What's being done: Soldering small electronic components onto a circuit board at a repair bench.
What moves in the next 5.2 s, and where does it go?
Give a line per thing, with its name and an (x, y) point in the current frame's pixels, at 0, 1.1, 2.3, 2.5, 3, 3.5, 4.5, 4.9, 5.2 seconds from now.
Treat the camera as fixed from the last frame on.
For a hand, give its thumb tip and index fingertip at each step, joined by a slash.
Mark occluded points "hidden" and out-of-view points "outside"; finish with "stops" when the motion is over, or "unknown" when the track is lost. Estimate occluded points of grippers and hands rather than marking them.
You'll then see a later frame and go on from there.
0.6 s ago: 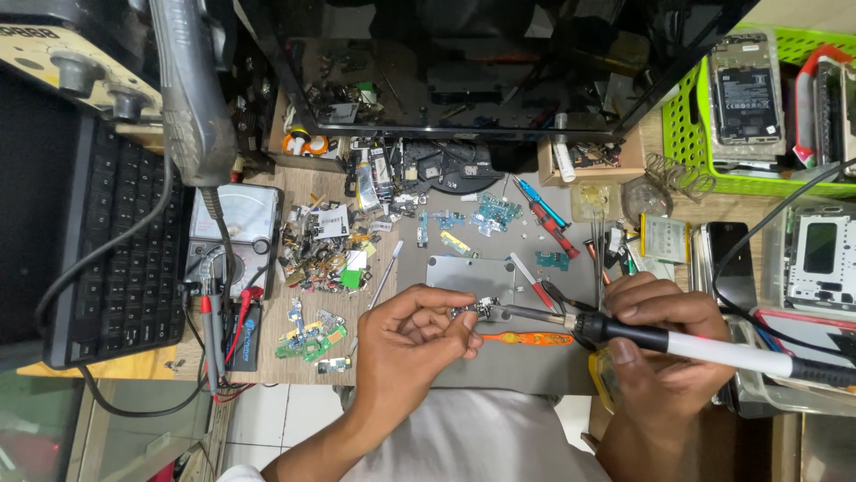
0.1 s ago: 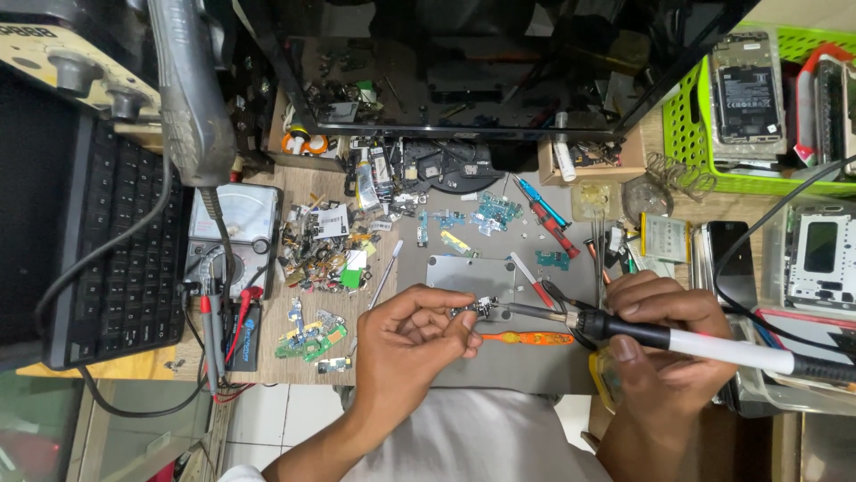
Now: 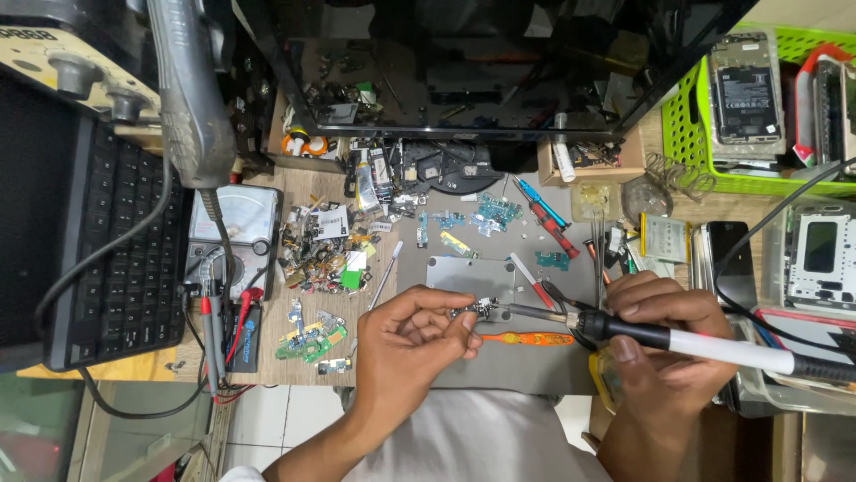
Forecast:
black and white soldering iron: (669, 341) (691, 239) (694, 242) (734, 311) (627, 325) (624, 326) (627, 330) stops
small circuit board with silver components: (475, 308) (454, 273) (456, 272) (453, 285) (456, 295) (461, 298) stops
left hand: (472, 321)/(472, 307) (454, 289)/(447, 264) (453, 287)/(447, 269) (459, 300)/(452, 279) (463, 312)/(457, 289) (464, 315)/(461, 293) stops
right hand: (620, 333)/(637, 317) (657, 228)/(666, 214) (660, 229)/(675, 216) (692, 302)/(716, 280) (588, 332)/(598, 308) stops

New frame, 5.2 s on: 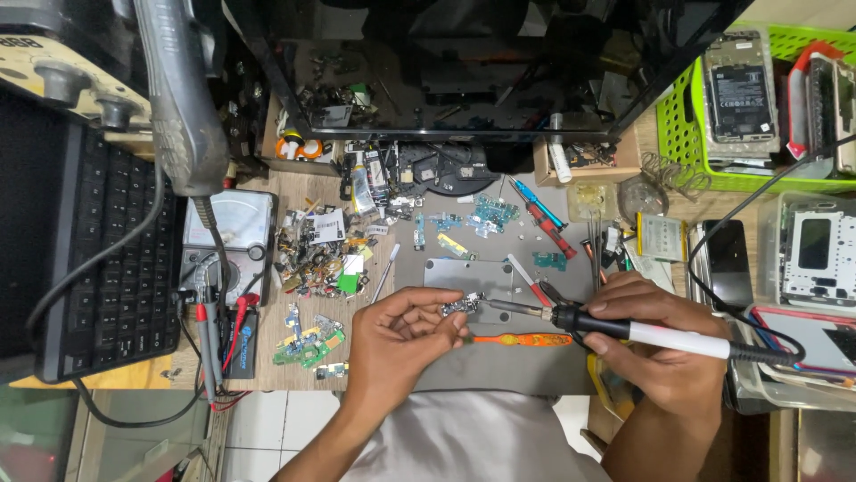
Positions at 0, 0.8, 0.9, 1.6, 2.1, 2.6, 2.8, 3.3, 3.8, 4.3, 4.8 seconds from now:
black and white soldering iron: (630, 331) (633, 332) (634, 332) (634, 332) (634, 334) (636, 335) (637, 336) (690, 332) (699, 251) (675, 239) (673, 238)
left hand: (464, 322)/(462, 300) (466, 322)/(463, 300) (466, 322)/(463, 301) (466, 321)/(463, 301) (465, 324)/(462, 301) (465, 322)/(463, 302) (466, 323)/(464, 302) (464, 321)/(461, 299) (455, 312)/(450, 286) stops
right hand: (587, 339)/(599, 311) (590, 341)/(602, 311) (590, 341)/(602, 311) (591, 341)/(603, 312) (590, 343)/(602, 313) (590, 344)/(604, 314) (592, 344)/(605, 315) (644, 339)/(656, 307) (663, 234)/(679, 224) (639, 224)/(654, 212) (638, 225)/(652, 213)

